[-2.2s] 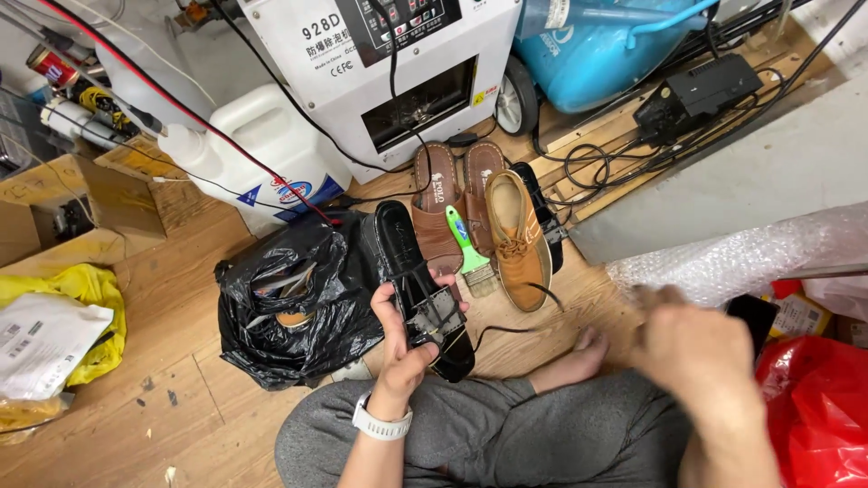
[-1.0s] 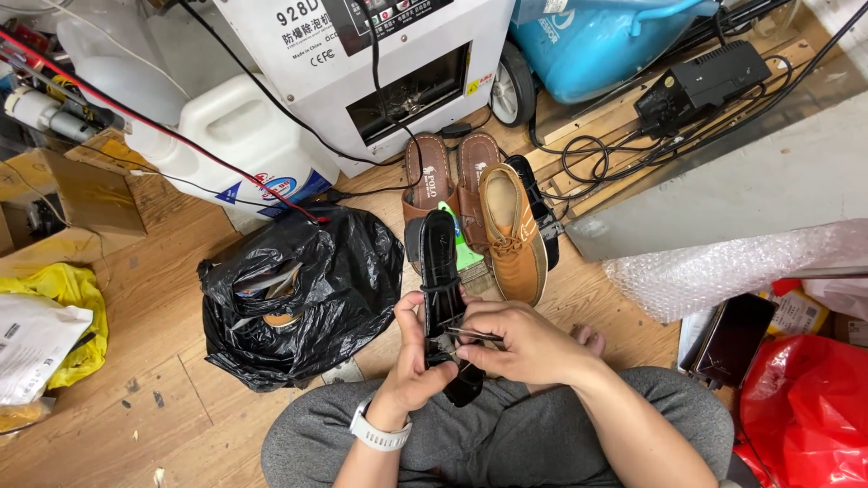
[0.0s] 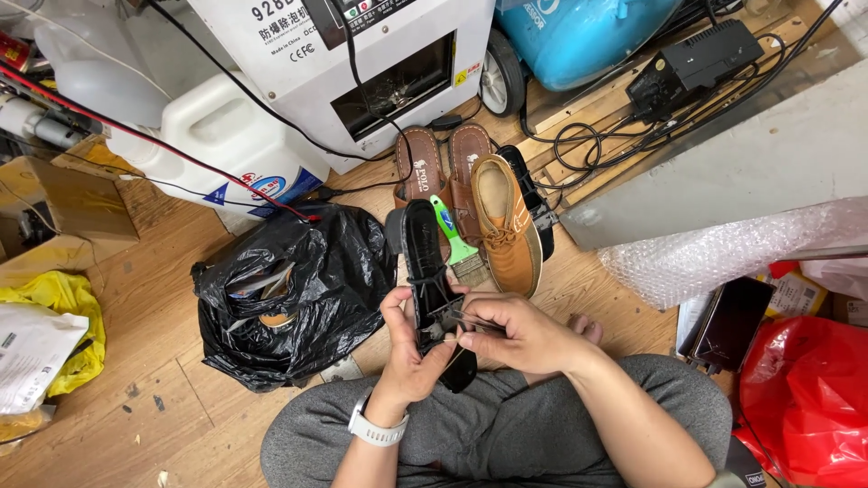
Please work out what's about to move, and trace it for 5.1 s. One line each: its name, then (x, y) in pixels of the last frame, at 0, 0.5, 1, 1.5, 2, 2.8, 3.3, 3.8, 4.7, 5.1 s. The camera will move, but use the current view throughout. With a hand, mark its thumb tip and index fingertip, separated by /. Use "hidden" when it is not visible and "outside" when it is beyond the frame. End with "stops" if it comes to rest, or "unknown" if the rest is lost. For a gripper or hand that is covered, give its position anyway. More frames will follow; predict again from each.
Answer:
black sandal with grey strap: (430, 293) (435, 291) (437, 295) (434, 290) (435, 289) (439, 294) (419, 293) (413, 299) (384, 296) (405, 300)
metal tweezers: (480, 325) (478, 325) (473, 333) (466, 332) (461, 332) (604, 272) (634, 385) (656, 466) (766, 394) (651, 370)
black cord: hidden (448, 309) hidden hidden hidden (534, 300) (566, 439) (555, 422) (470, 297) (482, 286)
left hand: (449, 343)/(415, 288) (449, 354)/(420, 290) (444, 364)/(417, 281) (445, 359)/(419, 285) (449, 357)/(421, 285) (445, 353)/(423, 280) (428, 347)/(402, 278) (417, 350)/(390, 281) (402, 349)/(360, 285) (420, 356)/(385, 286)
right hand: (463, 343)/(478, 342) (463, 343)/(476, 346) (494, 341)/(489, 339) (488, 341)/(482, 339) (480, 337)/(478, 347) (618, 286)/(592, 304) outside outside (779, 424)/(754, 378) (475, 353)/(457, 326)

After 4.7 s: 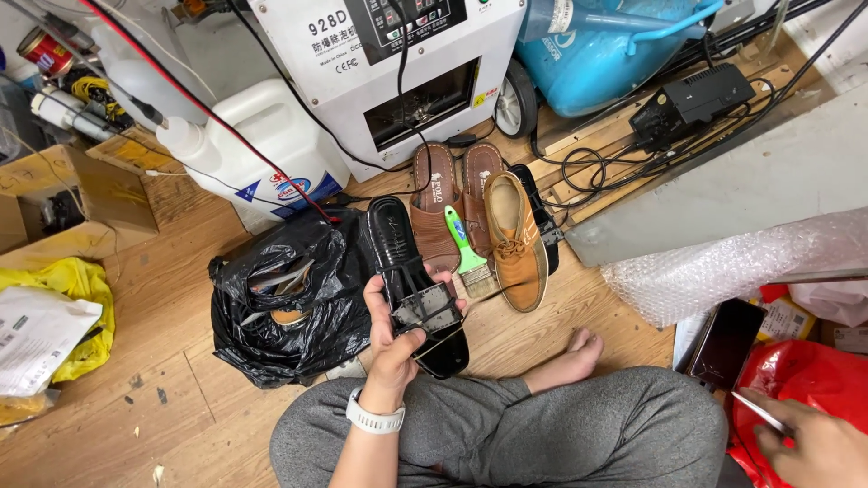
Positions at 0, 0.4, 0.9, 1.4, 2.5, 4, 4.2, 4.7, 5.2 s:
black sandal with grey strap: (412, 287) (433, 292) (444, 292) (452, 293) (462, 301) (463, 292) (462, 291) (469, 296) (449, 291)
metal tweezers: (762, 412) (654, 379) (483, 326) (499, 323) (499, 339) (487, 333) (488, 324) (523, 320) (543, 384)
black cord: (495, 291) (507, 281) (515, 275) (521, 275) (529, 276) (530, 277) (533, 278) (544, 305) (562, 347)
left hand: (426, 338)/(391, 276) (443, 346)/(415, 277) (449, 349)/(430, 285) (461, 341)/(433, 284) (482, 359)/(447, 285) (472, 350)/(454, 289) (469, 354)/(451, 285) (462, 355)/(456, 282) (443, 335)/(429, 274)
right hand: (774, 441)/(750, 396) (494, 347)/(478, 321) (465, 337)/(467, 335) (479, 340)/(488, 338) (489, 351)/(496, 351) (510, 347)/(507, 346) (507, 338)/(508, 344) (502, 328)/(494, 313) (633, 386)/(636, 390)

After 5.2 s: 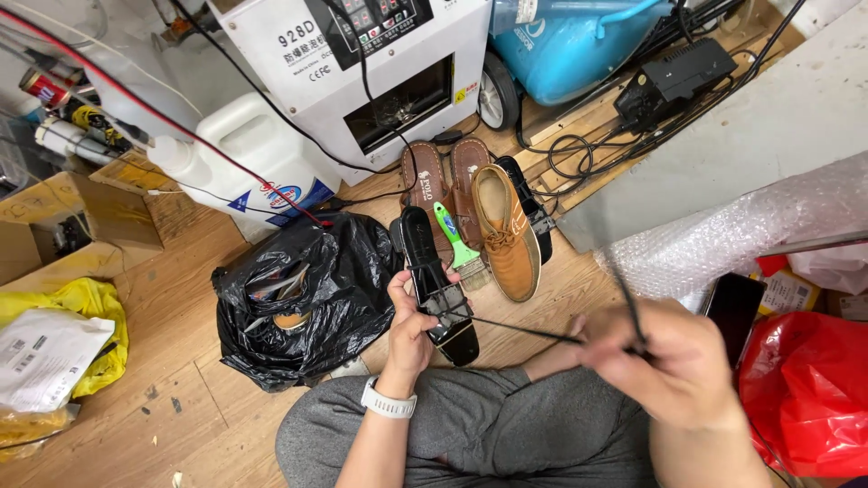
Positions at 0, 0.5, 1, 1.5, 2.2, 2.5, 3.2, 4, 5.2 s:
black sandal with grey strap: (434, 286) (400, 282) (403, 289) (401, 290) (405, 286) (404, 285) (404, 285) (409, 288) (425, 286)
metal tweezers: (527, 371) (550, 425) (570, 472) (529, 419) (464, 336) (468, 330) (467, 331) hidden (475, 309)
black cord: (529, 331) (505, 401) (510, 408) (423, 323) (427, 319) (427, 320) (430, 318) (426, 320) hidden
left hand: (431, 329)/(413, 270) (399, 327)/(376, 269) (421, 339)/(378, 276) (426, 349)/(383, 287) (424, 343)/(388, 284) (414, 354)/(386, 278) (416, 351)/(386, 281) (431, 345)/(395, 282) (451, 330)/(415, 296)
right hand: (597, 364)/(601, 368) outside (563, 476)/(539, 465) (614, 384)/(595, 355) (441, 344)/(437, 334) (442, 340)/(442, 335) (444, 348)/(450, 357) (448, 338)/(434, 328) (451, 327)/(468, 333)

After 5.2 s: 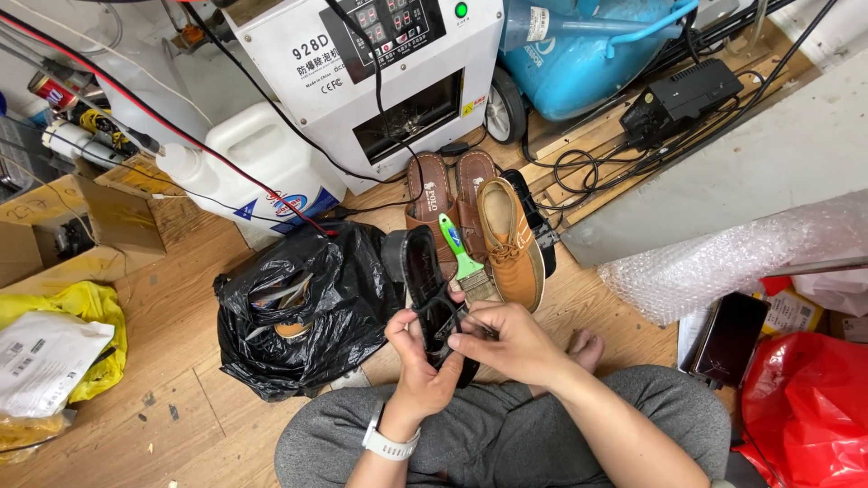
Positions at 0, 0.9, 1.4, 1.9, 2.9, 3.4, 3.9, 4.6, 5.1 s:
black sandal with grey strap: (431, 302) (441, 307) (438, 306) (435, 304) (454, 304) (412, 308) (438, 329) (427, 316) (421, 312)
metal tweezers: (481, 327) (489, 319) (464, 328) (442, 318) hidden hidden (479, 352) (469, 322) (466, 334)
black cord: hidden hidden hidden hidden (542, 318) (521, 413) hidden hidden hidden
left hand: (456, 347)/(422, 313) (451, 354)/(424, 305) (455, 354)/(427, 309) (451, 355)/(426, 309) (448, 356)/(432, 290) (413, 364)/(392, 296) (421, 354)/(425, 303) (420, 359)/(403, 296) (439, 365)/(397, 303)
right hand: (456, 344)/(474, 351) (478, 337)/(466, 312) (482, 352)/(467, 319) (465, 334)/(461, 318) (615, 312)/(611, 306) (744, 459)/(762, 441) (462, 385)/(457, 336) (453, 344)/(454, 342) (451, 354)/(451, 358)

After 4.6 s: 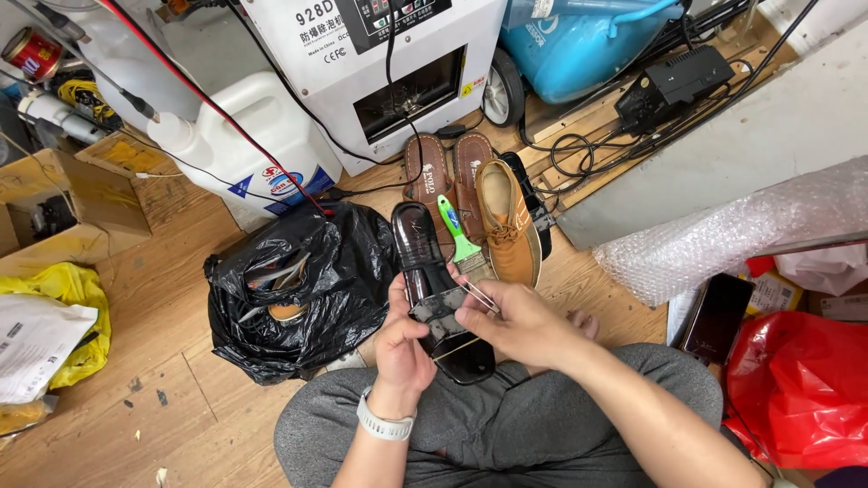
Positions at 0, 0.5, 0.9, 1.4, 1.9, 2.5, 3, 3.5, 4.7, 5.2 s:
black sandal with grey strap: (435, 290) (430, 285) (435, 285) (436, 282) (434, 271) (440, 271) (448, 267) (482, 274) (477, 291) (476, 301)
metal tweezers: (477, 294) (475, 307) (478, 294) (486, 292) (491, 311) (490, 338) (491, 335) (507, 354) (514, 387) (533, 391)
black cord: hidden hidden hidden hidden hidden hidden hidden (488, 315) (541, 344) (539, 347)
left hand: (429, 332)/(411, 271) (448, 337)/(407, 276) (449, 338)/(411, 272) (454, 331)/(415, 278) (453, 317)/(413, 266) (464, 320)/(420, 258) (467, 318)/(436, 271) (493, 350)/(470, 273) (484, 375)/(460, 292) (490, 391)/(458, 300)
right hand: (463, 315)/(463, 315) (460, 326)/(460, 331) (463, 298)/(471, 325) (465, 316)/(471, 325) (465, 329)/(465, 333) (470, 353)/(470, 366) (477, 351)/(478, 359) (495, 368)/(504, 381) (508, 401)/(517, 411) (538, 376)/(538, 381)

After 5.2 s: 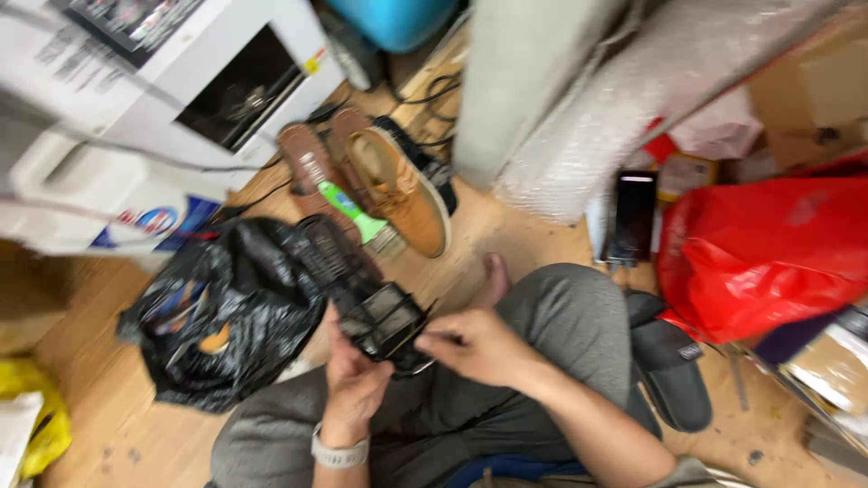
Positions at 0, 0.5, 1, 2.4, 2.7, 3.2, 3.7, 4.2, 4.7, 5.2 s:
black sandal with grey strap: (358, 290) (364, 308) (368, 308) (370, 300) (376, 299) (384, 292) (328, 273) (306, 240) (305, 231) (317, 237)
metal tweezers: (425, 365) (414, 386) (415, 397) (424, 368) (425, 363) (442, 332) (412, 313) (385, 297) (362, 283) hidden
black cord: (423, 319) (381, 344) (388, 342) (384, 347) (391, 346) (403, 328) (420, 302) hidden hidden hidden
left hand: (392, 374)/(342, 294) (400, 389)/(351, 305) (401, 396)/(356, 308) (405, 377)/(349, 333) (409, 381)/(359, 328) (399, 372)/(363, 312) (355, 332)/(308, 286) (342, 315)/(286, 256) (354, 305)/(298, 251) (359, 306)/(303, 255)
right hand: (426, 349)/(430, 353) (414, 370)/(400, 367) (424, 378)/(416, 371) (411, 385)/(399, 371) (413, 385)/(407, 378) (421, 315)/(409, 312) (474, 278)/(431, 263) (432, 257)/(392, 242) (350, 292)/(342, 282) (371, 272)/(354, 265)

